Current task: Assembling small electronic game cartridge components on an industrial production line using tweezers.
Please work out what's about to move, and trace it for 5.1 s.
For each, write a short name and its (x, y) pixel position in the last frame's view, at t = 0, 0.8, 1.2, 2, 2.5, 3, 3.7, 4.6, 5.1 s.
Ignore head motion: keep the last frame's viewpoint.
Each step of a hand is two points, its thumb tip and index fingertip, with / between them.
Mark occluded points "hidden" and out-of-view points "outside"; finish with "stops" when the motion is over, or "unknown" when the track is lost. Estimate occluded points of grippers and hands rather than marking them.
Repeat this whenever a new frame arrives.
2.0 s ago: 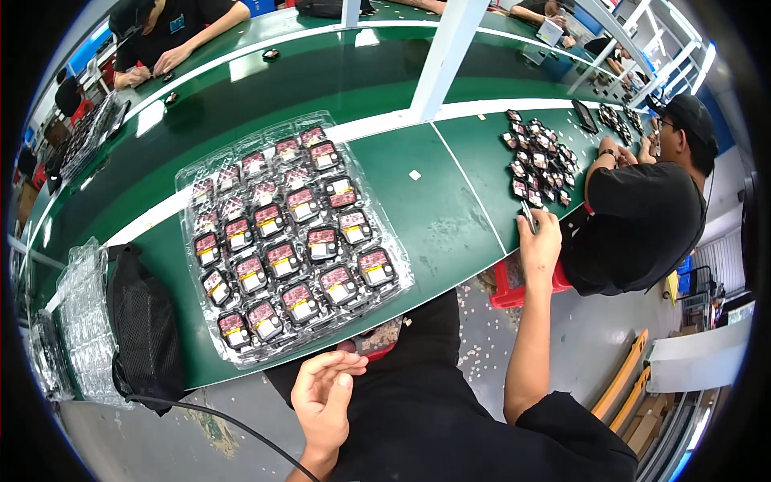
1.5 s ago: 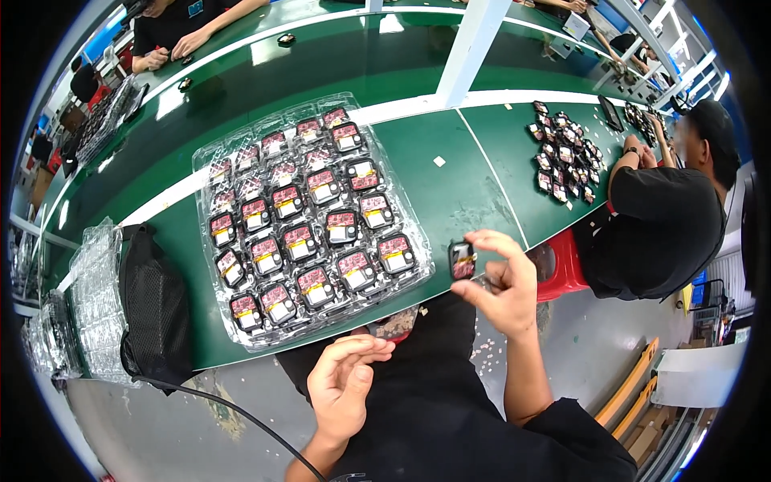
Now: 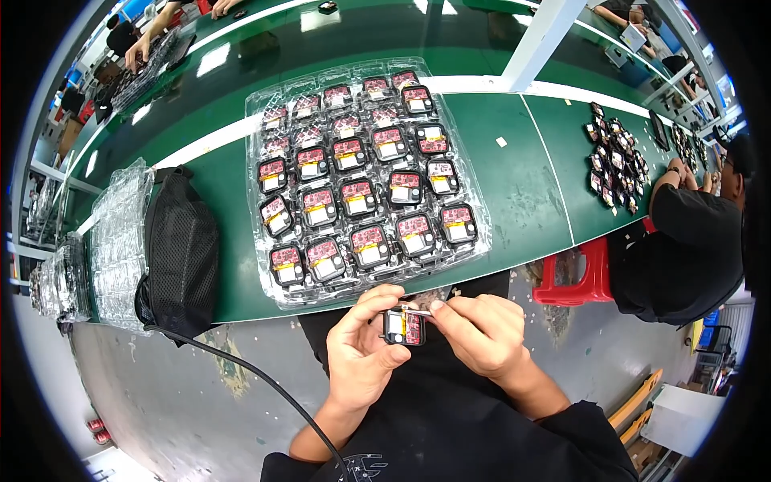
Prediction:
metal tweezers: (420, 312) (420, 313) (417, 311) (396, 134) (376, 127) (578, 159) (498, 362) (418, 317) (423, 318)
black cartridge with red circuit board: (404, 328) (404, 328) (402, 324) (394, 117) (377, 110) stops
black cartridge with red circuit board: hidden hidden hidden hidden hidden hidden (448, 335) (395, 331) (399, 330)
left hand: (407, 359)/(391, 295) (414, 359)/(395, 295) (413, 352)/(390, 294) (436, 352)/(387, 316) (431, 348)/(399, 315) (412, 353)/(371, 310) (391, 335)/(435, 318) (398, 354)/(389, 298) (411, 356)/(394, 299)
right hand: (436, 317)/(440, 307) (427, 320)/(435, 308) (431, 320)/(434, 308) (408, 131)/(403, 117) (405, 121)/(395, 120) (575, 161)/(589, 156) (479, 338)/(469, 328) (442, 327)/(441, 317) (437, 326)/(439, 313)

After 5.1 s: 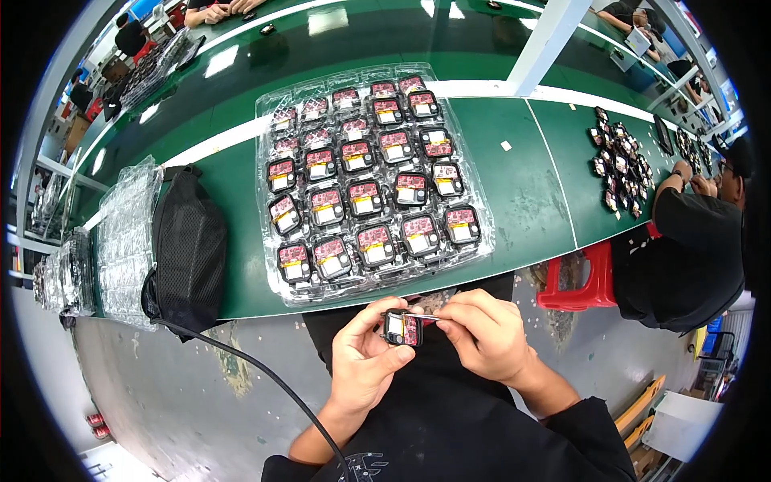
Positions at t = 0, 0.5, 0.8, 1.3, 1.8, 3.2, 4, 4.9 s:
metal tweezers: (426, 317) (426, 315) (426, 316) (427, 315) (427, 315) (428, 340) (351, 131) (586, 188)
black cartridge with red circuit board: (402, 329) (404, 326) (405, 325) (406, 325) (403, 324) (417, 327) (353, 116) (353, 117)
left hand: (413, 354)/(398, 298) (415, 348)/(394, 298) (420, 348)/(399, 299) (418, 347)/(399, 299) (417, 347)/(398, 297) (421, 339)/(394, 315) unknown
right hand: (439, 326)/(442, 313) (441, 322)/(443, 313) (441, 324)/(445, 313) (443, 324)/(446, 311) (441, 321)/(444, 309) (408, 370)/(410, 325) (377, 125)/(364, 124) (581, 184)/(594, 182)

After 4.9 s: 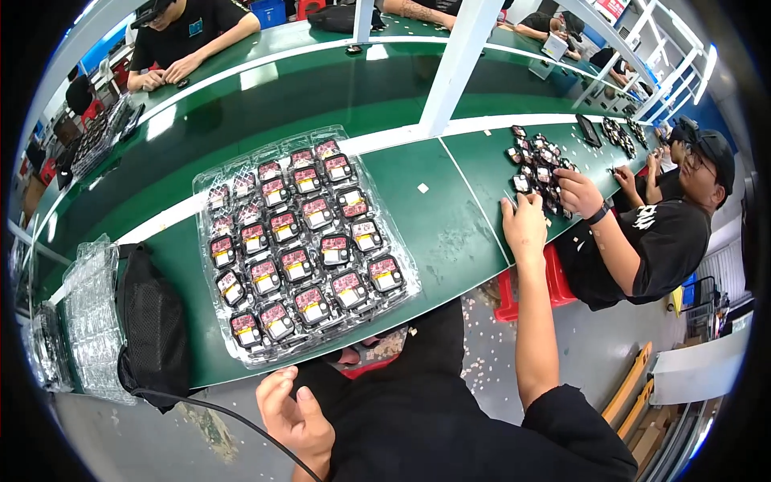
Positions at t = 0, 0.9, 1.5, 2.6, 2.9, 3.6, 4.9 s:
metal tweezers: (512, 205) (457, 289) (387, 327) (378, 326) (382, 317) (386, 317) (477, 241)
black cartridge with red circuit board: hidden (492, 198) (492, 198) (492, 198) (492, 198) (492, 198) (459, 227)
left hand: (302, 391)/(286, 378) (331, 335)/(349, 284) (316, 317)/(335, 279) (324, 328)/(334, 287) (319, 321)/(330, 289) (334, 315)/(336, 287) (364, 371)/(358, 353)
right hand: (506, 202)/(520, 197) (460, 298)/(456, 284) (398, 345)/(398, 329) (397, 348)/(392, 330) (400, 341)/(396, 322) (401, 337)/(400, 322) (452, 243)/(472, 199)

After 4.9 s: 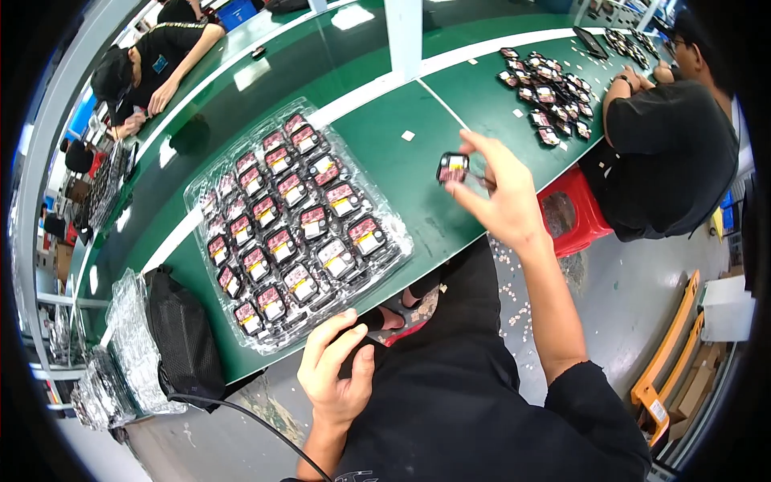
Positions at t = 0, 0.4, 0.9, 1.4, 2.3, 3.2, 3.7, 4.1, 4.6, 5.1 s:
metal tweezers: (481, 181) (415, 382) (365, 329) (353, 334) (355, 330) (358, 332) (356, 332) (359, 333) stops
black cartridge with red circuit board: (453, 169) (361, 346) (319, 353) (324, 352) (332, 351) (333, 353) (336, 351) stops
left hand: (371, 344)/(360, 327) (359, 342)/(355, 319) (321, 382)/(312, 316) (348, 373)/(314, 330) (357, 370)/(323, 330) (354, 367)/(323, 331) (359, 365)/(326, 331) (362, 367)/(326, 331) (369, 366)/(327, 330) (371, 367)/(328, 331)
right hand: (452, 188)/(463, 135) (386, 361)/(364, 338) (368, 375)/(349, 313) (380, 332)/(363, 323) (383, 329)/(367, 323) (383, 327)/(368, 327) (383, 328)/(367, 330) (373, 334)/(369, 326) stops

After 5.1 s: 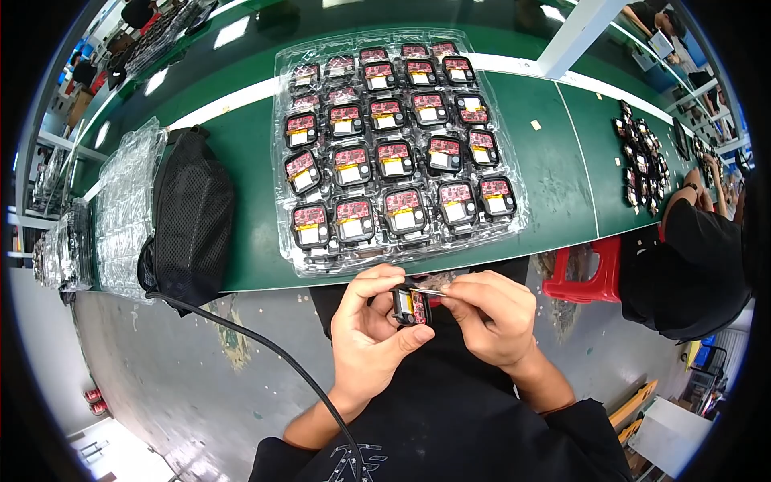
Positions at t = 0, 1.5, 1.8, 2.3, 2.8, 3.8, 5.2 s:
metal tweezers: (431, 292) (528, 255) (550, 240) (629, 216) (633, 219) (630, 229) (491, 282)
black cartridge with red circuit board: (411, 306) (352, 84) (347, 91) (357, 84) (351, 84) (331, 90) (340, 84)
black cartridge with red circuit board: hidden hidden hidden hidden hidden (633, 217) (465, 273)
left hand: (433, 333)/(400, 277) (361, 96)/(340, 81) (363, 95)/(350, 83) (343, 108)/(355, 90) (344, 97)/(352, 81) (335, 85)/(327, 77) (463, 295)/(462, 227)
right hand: (444, 298)/(449, 288) (515, 256)/(526, 243) (543, 243)/(551, 231) (627, 214)/(632, 205) (631, 225)/(636, 220) (627, 214)/(641, 208) (481, 300)/(504, 258)

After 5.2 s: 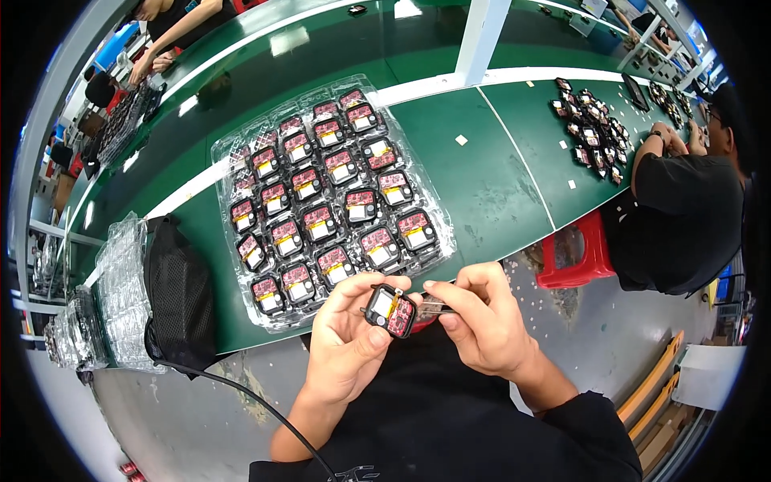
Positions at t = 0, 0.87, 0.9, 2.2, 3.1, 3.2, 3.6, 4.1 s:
metal tweezers: (434, 308) (419, 309) (418, 309) (496, 260) (426, 177) stops
black cartridge with red circuit board: (390, 311) (398, 324) (397, 324) (240, 181) stops
pile of black cartridges: (593, 130) (593, 130) (593, 130) (593, 130) (593, 130) (593, 130) (587, 128) (579, 119)
left hand: (382, 333)/(383, 270) (403, 352)/(380, 294) (404, 352)/(381, 295) (253, 182)/(240, 174) (247, 197)/(216, 169) (218, 217)/(195, 189) (198, 303)/(195, 278) (202, 303)/(201, 279)
right hand: (426, 327)/(433, 286) (429, 317)/(434, 305) (429, 317)/(434, 305) (491, 262)/(498, 251) (444, 191)/(442, 162) (494, 171)/(506, 139) (580, 145)/(610, 121) (552, 141)/(567, 114)

